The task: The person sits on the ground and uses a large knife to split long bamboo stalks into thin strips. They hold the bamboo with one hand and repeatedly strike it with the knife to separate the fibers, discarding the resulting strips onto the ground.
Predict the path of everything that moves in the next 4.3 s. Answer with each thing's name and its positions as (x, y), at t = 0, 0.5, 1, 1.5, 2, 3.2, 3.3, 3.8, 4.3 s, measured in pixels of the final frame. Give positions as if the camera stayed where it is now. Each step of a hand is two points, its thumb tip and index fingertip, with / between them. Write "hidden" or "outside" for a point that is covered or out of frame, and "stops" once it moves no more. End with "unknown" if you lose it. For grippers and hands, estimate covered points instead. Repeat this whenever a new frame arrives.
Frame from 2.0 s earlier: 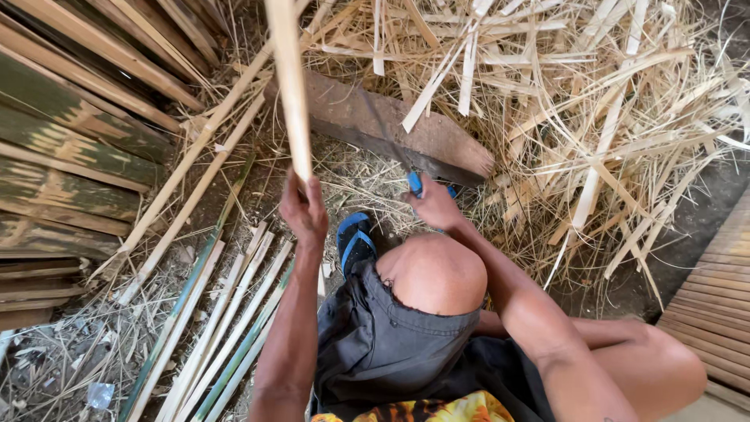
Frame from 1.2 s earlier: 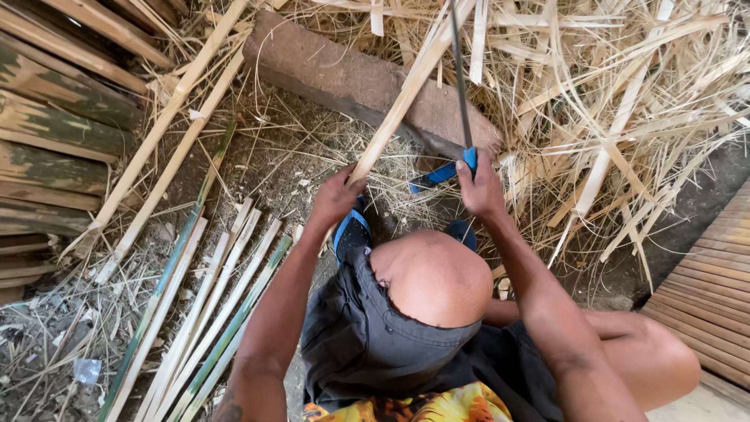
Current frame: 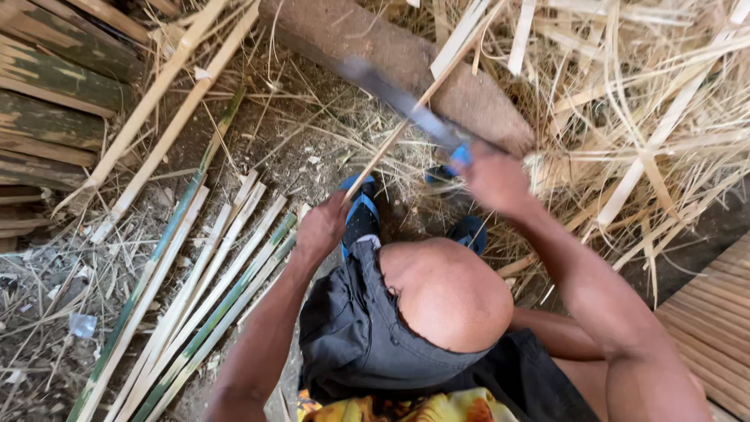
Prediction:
large knife with blue handle: (416, 113) (381, 163) (393, 132) (424, 107) (381, 153) (486, 60) (427, 92) (421, 97) (440, 91)
long bamboo strip: (373, 163) (365, 170) (363, 151) (363, 158) (362, 162) (372, 157) (375, 157) (371, 161) (373, 154)
left hand: (347, 204)/(341, 198) (342, 206)/(337, 195) (341, 193)/(329, 172) (338, 204)/(330, 193) (344, 192)/(338, 201) (358, 188)/(355, 180) (355, 189)/(352, 183) (352, 196)/(349, 190) (349, 185)/(340, 180)
right hand: (455, 160)/(474, 158) (438, 194)/(458, 191) (435, 180)/(457, 176) (480, 141)/(479, 149) (427, 192)/(450, 185) (496, 109)/(516, 123) (469, 140)/(488, 139) (462, 144)/(483, 144) (473, 140)/(499, 138)

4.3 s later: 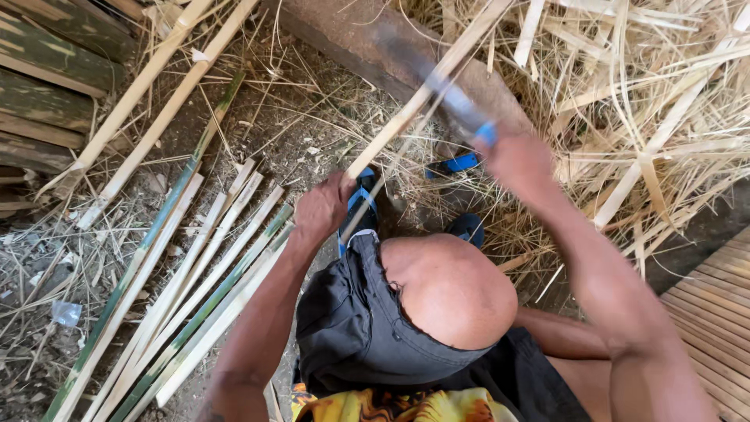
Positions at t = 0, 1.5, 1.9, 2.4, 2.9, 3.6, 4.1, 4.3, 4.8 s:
large knife with blue handle: (443, 89) (401, 116) (491, 71) (498, 75) (410, 129) (412, 117) (457, 88) (492, 72) (401, 144)
long bamboo strip: (373, 150) (370, 154) (384, 147) (374, 158) (396, 143) (372, 155) stops
left hand: (348, 180)/(338, 175) (341, 192)/(339, 176) (366, 182)/(364, 149) (339, 199)/(339, 188) (379, 169)/(379, 157) (358, 175)/(353, 190) (347, 187)/(343, 198) (340, 185)/(337, 189) (351, 183)/(342, 169)
right hand: (474, 140)/(499, 139) (436, 179)/(459, 175) (513, 128)/(530, 136) (507, 131)/(525, 139) (467, 167)/(482, 170) (451, 172)/(469, 173) (489, 152)/(509, 147) (510, 130)/(529, 134) (444, 197)/(462, 189)

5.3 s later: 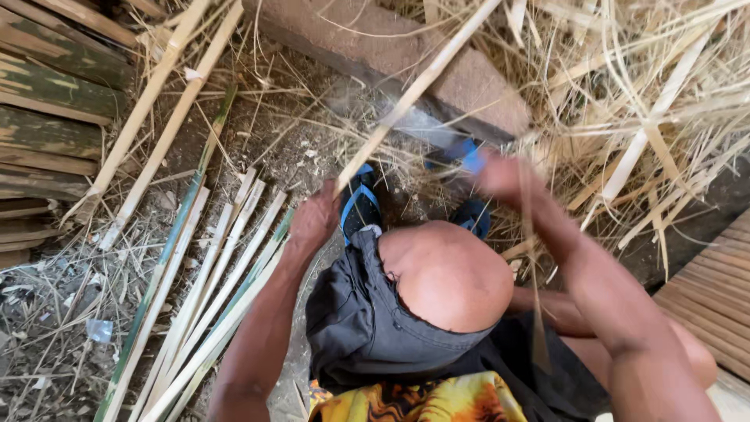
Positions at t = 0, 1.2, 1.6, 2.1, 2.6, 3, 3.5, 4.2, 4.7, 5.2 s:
large knife with blue handle: (416, 123) (386, 145) (490, 61) (453, 69) (391, 147) (424, 114) (452, 95) (393, 153) (373, 178) (517, 61)
long bamboo strip: (361, 156) (368, 158) (372, 154) (409, 107) (363, 154) (370, 159) (363, 163) (366, 163) (372, 153) (365, 164)
left hand: (335, 194)/(329, 184) (354, 187)/(353, 185) (362, 183)/(354, 172) (408, 119)/(411, 109) (346, 183)/(344, 177) (350, 190)/(343, 181) (335, 197)/(331, 196) (352, 194)/(343, 196) (341, 186)/(343, 172) (329, 206)/(328, 196)
right hand: (473, 154)/(492, 151) (438, 191)/(458, 181) (515, 116)/(539, 121) (488, 138)/(504, 147) (456, 171)/(473, 166) (468, 161)/(488, 154) (491, 148)/(508, 155) (451, 190)/(470, 192) (436, 199)/(453, 187) (530, 120)/(549, 127)

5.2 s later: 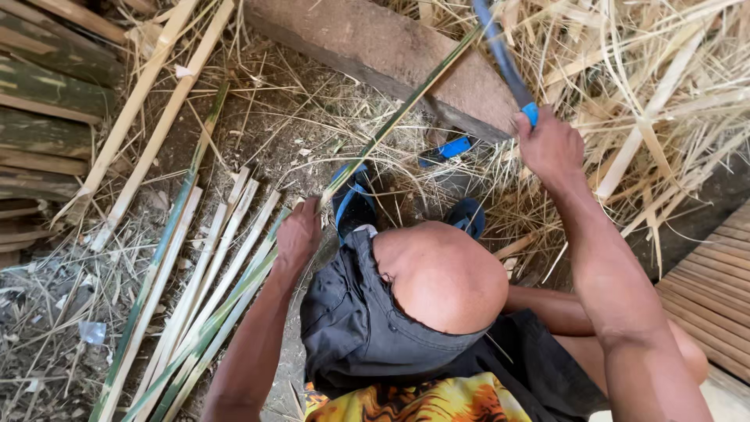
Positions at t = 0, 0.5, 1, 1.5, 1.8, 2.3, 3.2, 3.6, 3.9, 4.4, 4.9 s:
large knife with blue handle: (504, 59) (460, 72) (417, 106) (388, 136) (420, 111) (377, 181) (424, 100) (453, 75) (453, 70) (514, 52) (519, 60)
long bamboo strip: (354, 164) (411, 107) (366, 155) (362, 156) (357, 166) (364, 152) (367, 160) (363, 159) (395, 119) (351, 176) (355, 168)
left hand: (318, 208)/(317, 197) (398, 127)/(397, 104) (344, 191)/(343, 179) (345, 184)/(345, 192) (337, 198)/(336, 208) (336, 192)/(327, 181) (349, 187)/(345, 193) (339, 198)/(332, 194) (398, 135)/(394, 135) (328, 208)/(324, 198) (332, 199)/(323, 189)
right hand: (517, 118)/(537, 125) (484, 141)/(502, 146) (483, 139)/(498, 142) (440, 167)/(462, 164) (472, 150)/(489, 148) (432, 197)/(453, 186) (455, 159)/(475, 162) (485, 132)/(507, 128) (479, 135)/(501, 131) (510, 110)/(522, 121) (519, 123)/(539, 134)

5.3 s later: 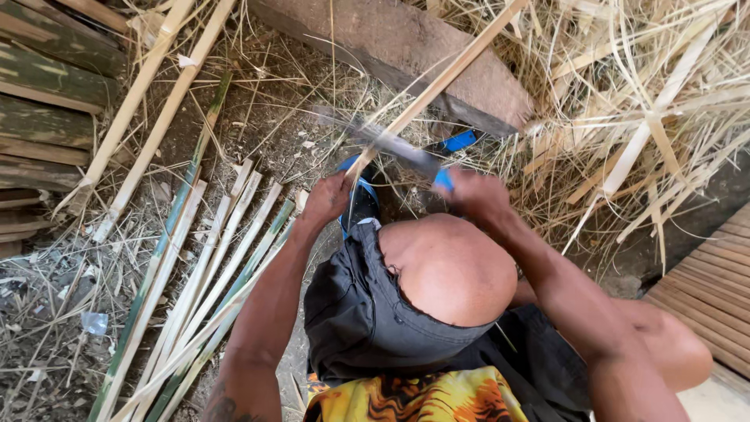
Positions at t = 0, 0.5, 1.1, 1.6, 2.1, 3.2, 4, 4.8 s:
large knife with blue handle: (394, 147) (481, 61) (443, 78) (489, 62) (451, 79) (424, 110) (416, 140) (396, 143)
long bamboo strip: (364, 159) (366, 157) (365, 152) (375, 141) (392, 131) (361, 165) (361, 157) (353, 158)
left hand: (355, 177)/(350, 185) (345, 187)/(339, 185) (341, 179)/(337, 174) (362, 170)/(353, 142) (380, 149)/(373, 143) (338, 194)/(336, 202) (338, 191)/(332, 187) (335, 190)/(328, 191)
right hand: (436, 182)/(456, 176) (497, 122)/(512, 131) (469, 149)/(490, 150) (508, 127)/(529, 131) (490, 145)/(510, 164) (479, 163)/(486, 150) (484, 165)/(489, 161) (453, 175)/(476, 172)

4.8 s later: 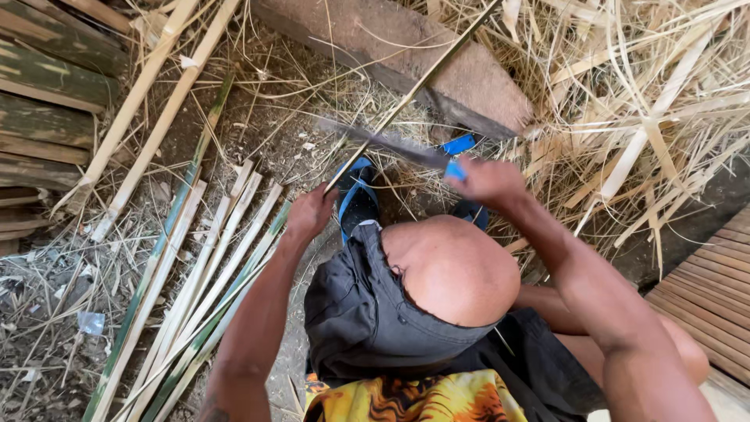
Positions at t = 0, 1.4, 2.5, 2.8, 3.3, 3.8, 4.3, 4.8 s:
large knife with blue handle: (396, 145) (457, 88) (547, 65) (387, 177) (375, 180) (520, 65) (383, 166) (487, 77)
long bamboo strip: (353, 159) (368, 164) (354, 171) (371, 154) (364, 150) (356, 159) (387, 140) (371, 170)
left hand: (335, 192)/(328, 192) (359, 188)/(339, 177) (332, 205)/(320, 198) (348, 181)/(341, 181) (347, 183)/(344, 187) (347, 181)/(341, 192) (363, 162)/(358, 177) (350, 187)/(346, 204)
right hand: (451, 177)/(475, 175) (489, 154)/(506, 157) (556, 130)/(566, 133) (440, 211)/(454, 193) (436, 201)/(450, 190) (524, 129)/(530, 137) (430, 202)/(448, 190) (503, 145)/(521, 149)

